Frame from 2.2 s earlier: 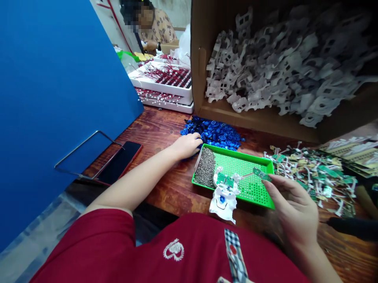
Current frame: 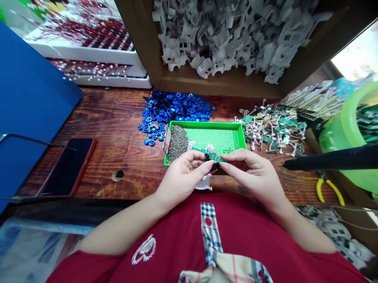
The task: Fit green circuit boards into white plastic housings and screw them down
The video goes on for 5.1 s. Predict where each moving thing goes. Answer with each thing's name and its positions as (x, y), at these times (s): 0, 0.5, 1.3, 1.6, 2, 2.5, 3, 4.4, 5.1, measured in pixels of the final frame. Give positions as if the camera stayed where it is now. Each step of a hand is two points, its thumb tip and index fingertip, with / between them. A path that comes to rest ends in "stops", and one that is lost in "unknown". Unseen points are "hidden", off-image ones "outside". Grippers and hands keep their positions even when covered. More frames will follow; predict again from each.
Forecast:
white plastic housing with circuit board and blue button: (204, 178) (204, 178) (204, 178) (204, 178) (204, 178) (200, 166) (201, 165) (195, 156) (201, 159)
small green wired circuit board: (214, 156) (212, 157) (211, 151) (211, 151) (217, 135) (207, 152) (211, 156) (196, 166) (201, 169)
small black plastic piece: (213, 163) (212, 163) (211, 158) (210, 157) (217, 141) (208, 156) (212, 161) (198, 172) (202, 173)
left hand: (214, 163)/(207, 160) (213, 161)/(206, 160) (211, 155)/(202, 153) (211, 154)/(204, 151) (193, 166)/(191, 176) (204, 189)/(208, 175) (206, 194)/(208, 168) (198, 168)/(199, 153) (202, 172)/(204, 157)
right hand: (224, 168)/(222, 161) (221, 168)/(218, 161) (216, 173)/(219, 153) (211, 169)/(216, 151) (217, 151)/(222, 135) (212, 164)/(212, 149) (217, 169)/(217, 152) (212, 178)/(205, 163) (208, 172)/(203, 159)

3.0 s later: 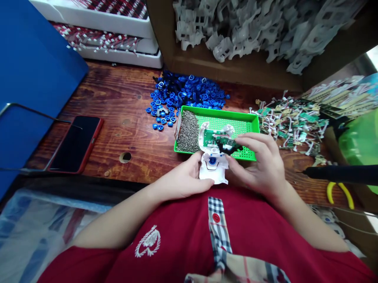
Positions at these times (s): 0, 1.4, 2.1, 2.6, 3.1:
white plastic housing with circuit board and blue button: (214, 153) (208, 143) (215, 147) (209, 148) (212, 139)
small green wired circuit board: (227, 145) (209, 154) (213, 157) (207, 155) (211, 147)
small black plastic piece: (228, 149) (211, 160) (214, 161) (211, 162) (216, 154)
black electric screwdriver: (367, 161) (367, 161) (367, 161) (367, 161) (356, 158)
left hand: (218, 183)/(220, 157) (211, 156)/(212, 141) (215, 161)/(217, 145) (215, 159)/(214, 152) (223, 150)/(219, 141)
right hand: (231, 159)/(237, 141) (226, 167)/(220, 151) (221, 161)/(216, 148) unknown

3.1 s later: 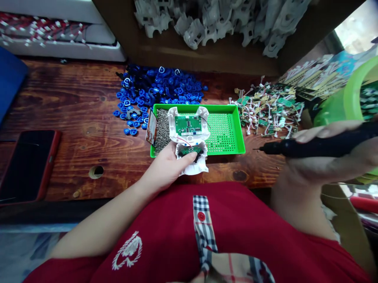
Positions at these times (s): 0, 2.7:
black electric screwdriver: (328, 144) (277, 124)
right hand: outside (311, 120)/(292, 108)

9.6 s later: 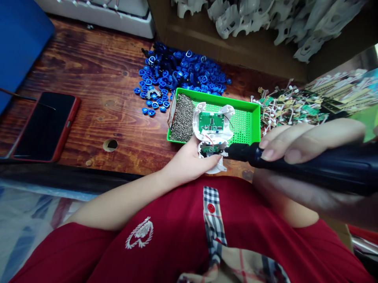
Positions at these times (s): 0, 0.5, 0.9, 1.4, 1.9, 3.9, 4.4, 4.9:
white plastic housing with circuit board and blue button: (213, 138) (212, 143) (213, 143) (210, 141) (211, 142) (215, 150) (214, 152) (205, 145)
small green wired circuit board: (211, 149) (211, 152) (212, 151) (209, 150) (209, 151) (213, 159) (212, 162) (204, 154)
black electric screwdriver: hidden (303, 177) (308, 154) (326, 131) (318, 132) hidden (341, 142) (338, 125)
left hand: (223, 156)/(221, 138) (220, 162)/(221, 138) (219, 163)/(223, 145) (221, 158)/(219, 143) (221, 157)/(219, 144) (224, 167)/(221, 147) (226, 172)/(220, 150) (218, 161)/(212, 145)

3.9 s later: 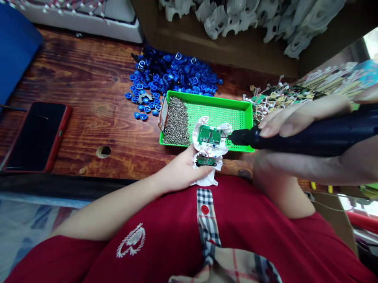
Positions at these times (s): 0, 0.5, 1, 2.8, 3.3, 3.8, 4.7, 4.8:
white plastic housing with circuit board and blue button: (209, 152) (207, 154) (198, 147) (209, 153) (209, 155) (193, 143) (191, 139) (192, 138)
small green wired circuit board: (206, 160) (206, 163) (197, 156) (208, 164) (209, 165) (193, 152) (193, 147) (194, 146)
black electric screwdriver: hidden (316, 141) (319, 123) hidden hidden (316, 119) (304, 117) (307, 125)
left hand: (217, 169)/(214, 148) (218, 173)/(214, 151) (211, 162)/(205, 146) (217, 169)/(218, 145) (215, 170)/(218, 150) (205, 159)/(201, 140) (206, 155)/(201, 139) (207, 154)/(202, 139)

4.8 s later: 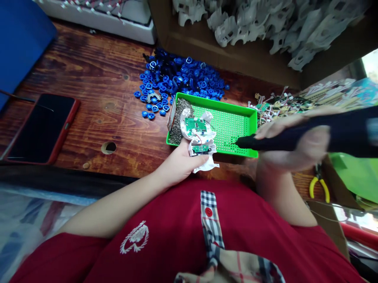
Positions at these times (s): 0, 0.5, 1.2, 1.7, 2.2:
white plastic housing with circuit board and blue button: (199, 139) (202, 140) (203, 139) (202, 139) (192, 134)
black electric screwdriver: (316, 134) (304, 138) (277, 144) (268, 138) (305, 134)
left hand: (213, 156)/(208, 141) (214, 157)/(209, 138) (213, 158)/(209, 137) (210, 158)/(208, 134) (209, 150)/(203, 132)

